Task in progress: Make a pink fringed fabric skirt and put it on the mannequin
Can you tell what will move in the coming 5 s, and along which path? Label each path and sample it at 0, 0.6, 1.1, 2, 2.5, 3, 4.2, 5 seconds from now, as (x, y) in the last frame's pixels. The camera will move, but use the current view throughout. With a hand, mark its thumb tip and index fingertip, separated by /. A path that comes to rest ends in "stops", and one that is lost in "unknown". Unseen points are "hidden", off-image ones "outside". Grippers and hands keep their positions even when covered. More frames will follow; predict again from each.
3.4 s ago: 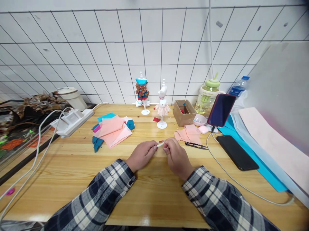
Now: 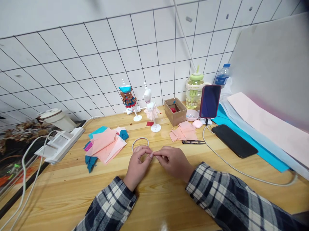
short white tape strip: (153, 153) (154, 150) (156, 155) (156, 153) (155, 155) (160, 154) hidden hidden
left hand: (153, 154)/(154, 156) (153, 154)/(157, 155) (156, 156)/(157, 158) (153, 155)/(157, 158) (155, 155)/(158, 159) (156, 157)/(160, 158) (152, 155)/(155, 157) (152, 157)/(154, 160)
right hand: (158, 156)/(153, 156) (159, 155)/(153, 154) (160, 155)/(158, 156) (158, 157)/(154, 156) (159, 157)/(157, 157) (162, 152)/(163, 154) (175, 116)/(173, 108) (161, 151)/(156, 147)

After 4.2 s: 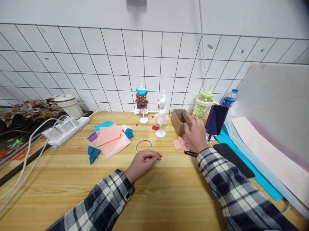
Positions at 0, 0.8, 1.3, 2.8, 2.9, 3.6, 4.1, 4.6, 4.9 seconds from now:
small pink fabric pieces: (181, 144) (181, 144) (181, 144) (181, 144) (181, 144) (181, 144) (189, 138) (193, 138) (195, 140)
left hand: (158, 158)/(160, 161) (157, 160)/(159, 163) (160, 161)/(161, 162) (175, 163)/(173, 157) (175, 163)/(172, 159) (175, 164)/(170, 161) stops
right hand: (184, 126)/(183, 119) (167, 156)/(163, 151) (163, 158)/(161, 159) (177, 147)/(176, 149) (178, 146)/(177, 147) (179, 149)/(174, 150) (186, 144)/(184, 145) (180, 146)/(175, 145) (179, 149)/(173, 149)

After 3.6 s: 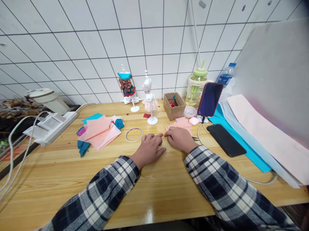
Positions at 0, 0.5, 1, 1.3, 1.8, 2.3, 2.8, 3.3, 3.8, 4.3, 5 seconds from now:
white tape roll: (134, 134) (134, 134) (134, 134) (134, 134) (134, 134) (134, 134) (134, 134) (134, 134) (133, 134) (141, 132) (147, 140)
left hand: (165, 150)/(160, 148) (165, 149)/(161, 148) (165, 150)/(161, 147) (165, 150)/(161, 147) (165, 151)/(161, 149) (164, 151)/(160, 148) (165, 152)/(161, 149) (165, 152)/(160, 149) (152, 144)/(150, 143) (141, 138)/(141, 140) (152, 152)/(156, 145)
right hand: (169, 135)/(166, 136) (177, 129)/(175, 130) (171, 131)/(166, 131) (170, 135)/(165, 135) (169, 135)/(165, 135) (169, 135)/(165, 136) (171, 134)/(167, 134) (172, 133)/(169, 134) (172, 131)/(168, 132) (164, 133)/(162, 130) (154, 144)/(154, 140)

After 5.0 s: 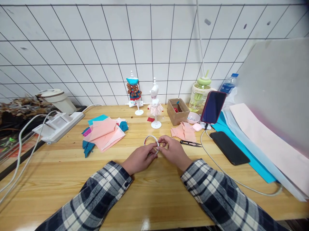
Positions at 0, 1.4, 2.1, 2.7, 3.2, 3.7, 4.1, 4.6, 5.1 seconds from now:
white tape roll: (152, 144) (136, 134) (144, 141) stops
short white tape strip: hidden (162, 143) (157, 151) (155, 142) (156, 148) stops
left hand: (156, 156)/(160, 149) (138, 138)/(140, 140) (156, 154)/(155, 157) (156, 151)/(160, 148) (156, 153)/(158, 154) (154, 149)/(154, 153) (152, 150)/(153, 155) (152, 150)/(154, 155) (154, 149)/(155, 153)
right hand: (158, 148)/(159, 143) (164, 142)/(163, 144) (159, 149)/(160, 150) (159, 146)/(157, 146) (158, 150)/(159, 152) (157, 149)/(156, 151) stops

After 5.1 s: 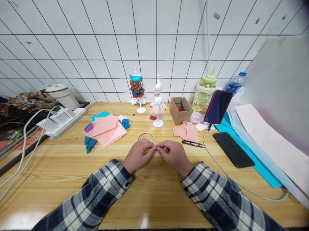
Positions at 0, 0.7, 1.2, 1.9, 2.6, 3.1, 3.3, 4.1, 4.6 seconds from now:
short white tape strip: (156, 147) (156, 145) (157, 149) (157, 149) (160, 146) (183, 108) (182, 110) hidden hidden
left hand: (155, 148)/(156, 152) (154, 149)/(154, 154) (155, 150)/(156, 154) (155, 151)/(156, 153) (154, 152)/(154, 160) stops
right hand: (158, 148)/(156, 148) (158, 150)/(157, 151) (159, 151)/(159, 152) (159, 150)/(158, 150) (166, 145)/(166, 146) (187, 110)/(187, 111) (185, 109)/(185, 110) (160, 146)/(156, 140) (158, 148)/(155, 149)

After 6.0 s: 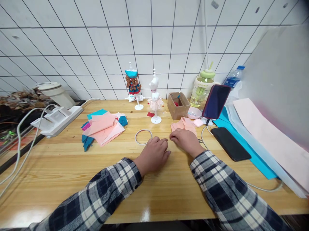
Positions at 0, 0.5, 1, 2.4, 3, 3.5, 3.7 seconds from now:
white tape roll: (143, 137) (143, 137) (143, 137) (154, 139) (151, 140) (156, 138) (154, 138)
left hand: (170, 153)/(167, 151) (169, 153)/(164, 153) (169, 154)/(164, 152) (157, 150)/(162, 145) (157, 149)/(160, 141) (155, 144)/(156, 149) (153, 142)/(151, 149)
right hand: (173, 138)/(172, 139) (174, 137)/(168, 139) (176, 136)/(171, 138) (159, 145)/(158, 136) (160, 144)/(159, 139) (164, 137)/(164, 138) (163, 138)/(162, 140)

